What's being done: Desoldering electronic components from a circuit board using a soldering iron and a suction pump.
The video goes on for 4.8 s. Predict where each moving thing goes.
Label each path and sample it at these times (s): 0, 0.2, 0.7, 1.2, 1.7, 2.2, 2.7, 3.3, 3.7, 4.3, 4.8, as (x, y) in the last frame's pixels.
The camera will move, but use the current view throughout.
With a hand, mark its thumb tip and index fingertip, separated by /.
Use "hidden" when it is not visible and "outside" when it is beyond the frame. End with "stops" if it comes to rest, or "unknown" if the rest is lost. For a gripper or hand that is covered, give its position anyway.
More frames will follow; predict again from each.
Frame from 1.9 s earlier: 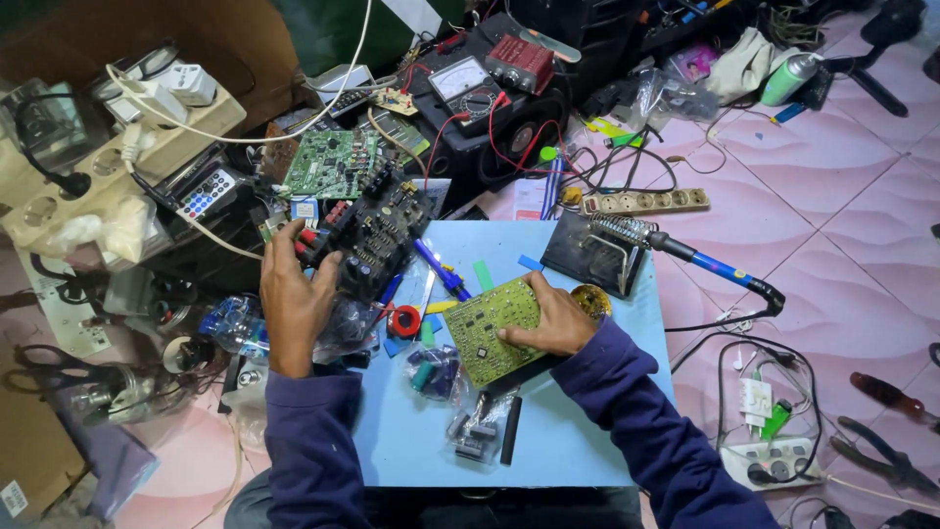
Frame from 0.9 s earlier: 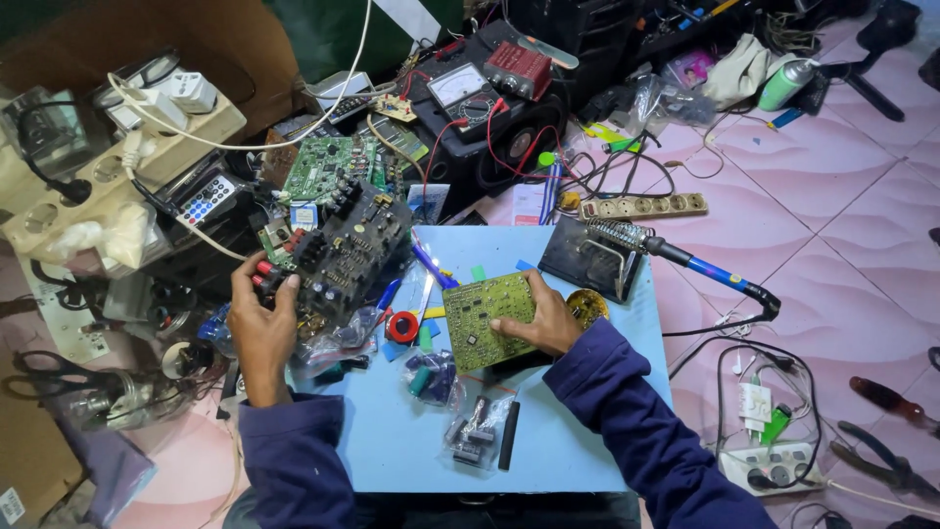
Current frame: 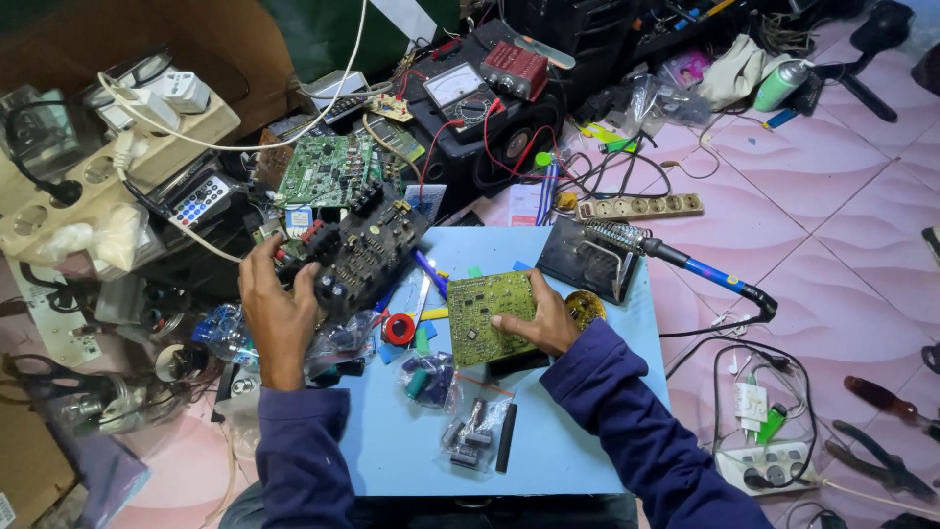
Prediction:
yellow-green circuit board: (493, 317) (492, 318) (493, 316) (508, 294) (519, 285) (537, 280) (519, 292) (514, 301) (511, 305) (517, 265) (529, 277)
dark circuit board with red terminals: (361, 251) (371, 252) (381, 274) (367, 272) (386, 259) stops
blue desoldering pump with yellow button: (432, 275) (432, 275) (432, 275) (432, 275) (464, 306) (466, 305) (398, 237) (451, 281) (441, 280) (378, 122) (430, 121)
left hand: (313, 267)/(278, 233) (315, 269)/(271, 235) (321, 261)/(283, 234) (440, 254)/(449, 250) (465, 325)/(477, 321) (460, 342)/(473, 324) (388, 231)/(397, 221) (475, 287)/(472, 275) (471, 290)/(469, 277) (469, 247)/(465, 184) (472, 266)/(475, 204)
right hand: (493, 320)/(510, 285) (494, 321)/(511, 285) (491, 319)/(509, 283) (503, 298)/(529, 267) (518, 287)/(538, 260) (538, 282)/(549, 249) (506, 290)/(546, 252) (505, 302)/(534, 269) (516, 301)/(538, 272) (526, 266)/(557, 186) (555, 279)/(573, 194)

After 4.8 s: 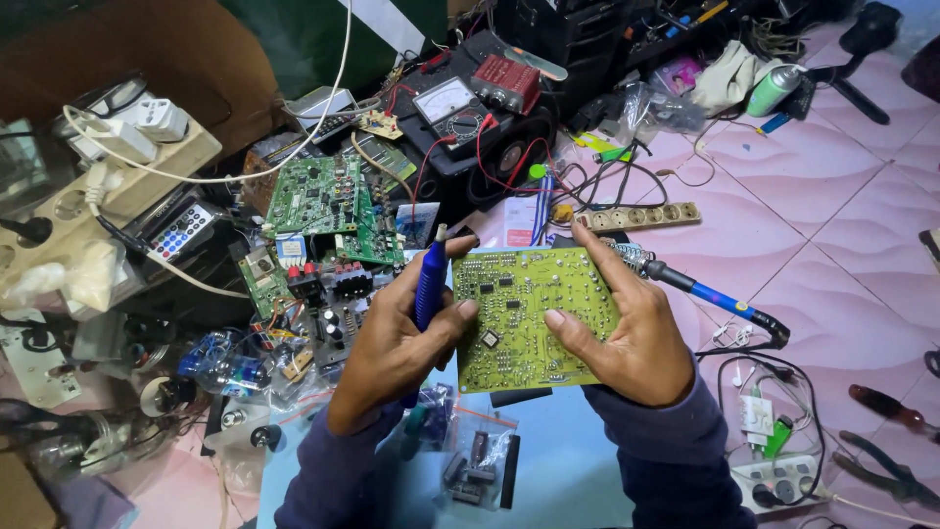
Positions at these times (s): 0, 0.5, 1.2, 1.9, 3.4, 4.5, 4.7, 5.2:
yellow-green circuit board: (532, 317) (529, 317) (527, 322) (530, 328) (539, 311) (542, 301) stops
blue desoldering pump with yellow button: (426, 309) (425, 307) (419, 312) (420, 314) (392, 275) (420, 257) (446, 282) (434, 249)
left hand: (471, 308)/(472, 240) (469, 302)/(471, 240) (467, 301)/(479, 242) (470, 308)/(482, 245) (401, 285)/(399, 207) (423, 272)/(404, 201) (450, 307)/(450, 234) (452, 283)/(429, 258)
right hand: (560, 321)/(575, 228) (549, 321)/(569, 226) (544, 406)/(531, 309) (545, 414)/(530, 328) (550, 395)/(540, 314) (549, 384)/(540, 305) stops

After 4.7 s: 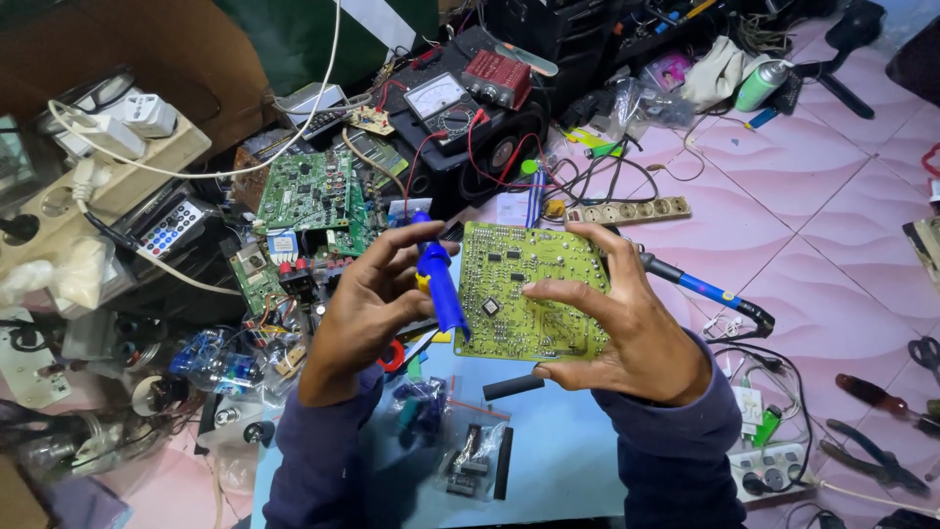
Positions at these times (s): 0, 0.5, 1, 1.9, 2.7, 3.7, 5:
yellow-green circuit board: (532, 292) (529, 291) (524, 295) (489, 334) (486, 335) (497, 349) (497, 349)
blue desoldering pump with yellow button: (436, 276) (423, 243) (351, 234) (400, 310) (385, 349) (399, 287) (445, 294)
red solder wire spool: (389, 354) (389, 354) (389, 354) hidden (396, 373) (436, 318) hidden
left hand: (440, 300)/(440, 229) (442, 277)/(419, 252) (378, 243)/(385, 239) (408, 333)/(392, 320) (393, 378)/(380, 360) (432, 312)/(441, 297) (486, 326)/(480, 296)
right hand: (536, 371)/(529, 295) (535, 373)/(527, 293) (533, 375)/(522, 297) (500, 386)/(485, 331) (502, 388)/(483, 333) (508, 289)/(498, 284) (502, 286)/(495, 275)

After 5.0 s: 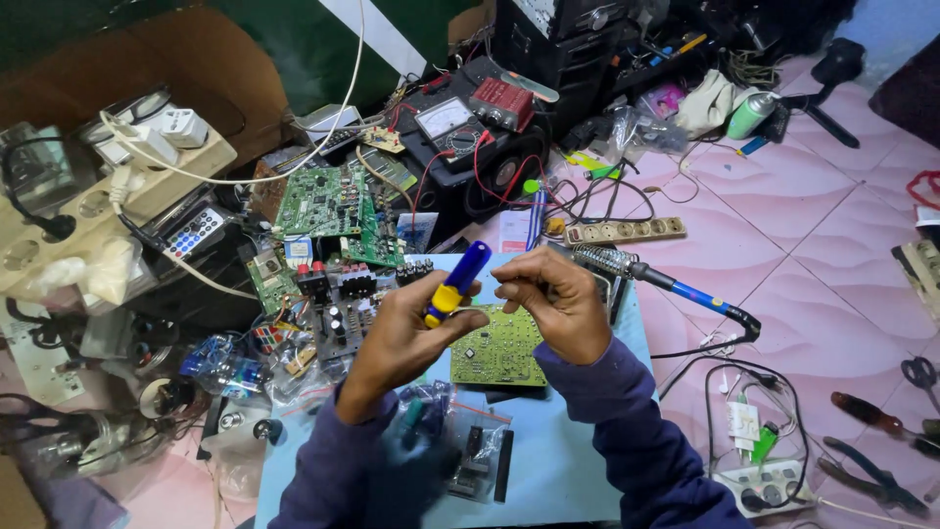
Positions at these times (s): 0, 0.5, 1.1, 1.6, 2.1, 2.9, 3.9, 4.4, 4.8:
yellow-green circuit board: (499, 347) (499, 347) (496, 343) (493, 328) (485, 315) (489, 321) (492, 335) stops
blue desoldering pump with yellow button: (451, 291) (453, 289) (435, 291) (436, 290) (410, 284) (383, 289) (444, 306) (465, 331) (463, 333)
left hand: (489, 321)/(484, 294) (478, 304)/(477, 307) (464, 304)/(463, 298) (459, 300)/(451, 301) (441, 298)/(435, 301) (428, 313)/(411, 315) (453, 326)/(452, 321) (463, 349)/(462, 332) (458, 348)/(457, 337)
right hand: (504, 285)/(498, 274) (498, 301)/(489, 300) (497, 344)/(499, 314) (499, 383)/(504, 311) (491, 371)/(499, 310) (504, 402)/(496, 320) (500, 383)/(488, 333) (504, 384)/(491, 338) (504, 385)/(486, 340)

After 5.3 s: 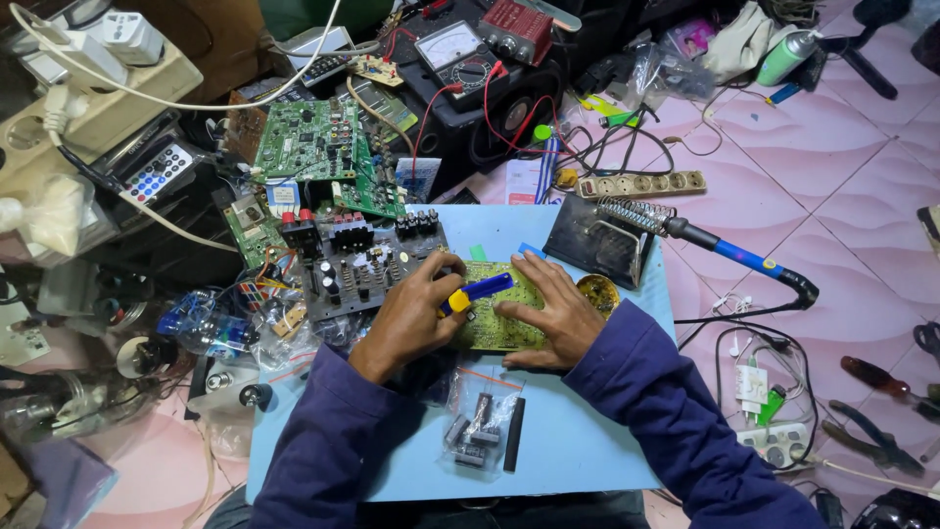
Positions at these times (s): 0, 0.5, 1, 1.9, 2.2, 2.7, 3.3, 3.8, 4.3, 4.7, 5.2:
blue and black soldering iron: (715, 245) (715, 245) (714, 248) (646, 313) (611, 296) (606, 308) stops
right hand: (503, 362)/(498, 309) (587, 330)/(591, 320) (729, 255)/(741, 240) (659, 313)/(647, 304) (623, 301)/(610, 286) (611, 303)/(603, 301) (609, 294)/(601, 294) (613, 290)/(603, 290) (614, 291)/(604, 291) (612, 292)/(604, 292) (610, 299)/(604, 297)

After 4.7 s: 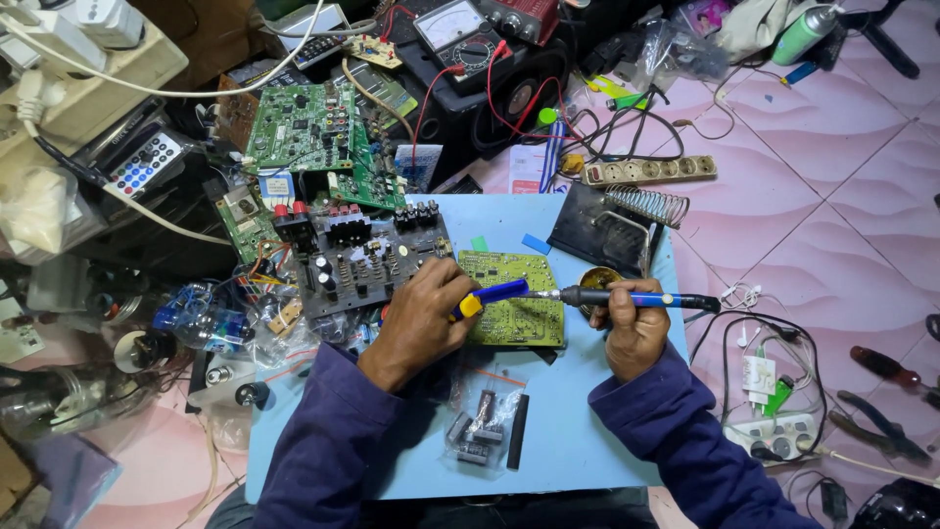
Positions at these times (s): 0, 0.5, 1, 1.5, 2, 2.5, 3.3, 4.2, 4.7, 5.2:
blue desoldering pump with yellow button: (482, 298) (484, 300) (482, 299) (482, 300) (482, 300) (482, 298) (467, 284) (401, 261) (375, 252) (401, 275)
blue and black soldering iron: (613, 298) (611, 302) (611, 306) (611, 310) (610, 310) (610, 310) (602, 319) (596, 326) stops
left hand: (476, 309)/(474, 295) (477, 311)/(474, 297) (476, 311)/(474, 293) (479, 310)/(474, 295) (478, 308)/(473, 295) (477, 310)/(474, 295) (462, 302)/(463, 286) (442, 261)/(421, 238) (394, 237)/(381, 227) (422, 264)/(414, 260)
right hand: (619, 287)/(610, 286) (617, 295)/(609, 292) (600, 300)/(609, 295) (603, 306)/(609, 302) (603, 308)/(607, 304) (603, 307)/(607, 304) (592, 316)/(601, 311) (585, 324)/(599, 319) stops

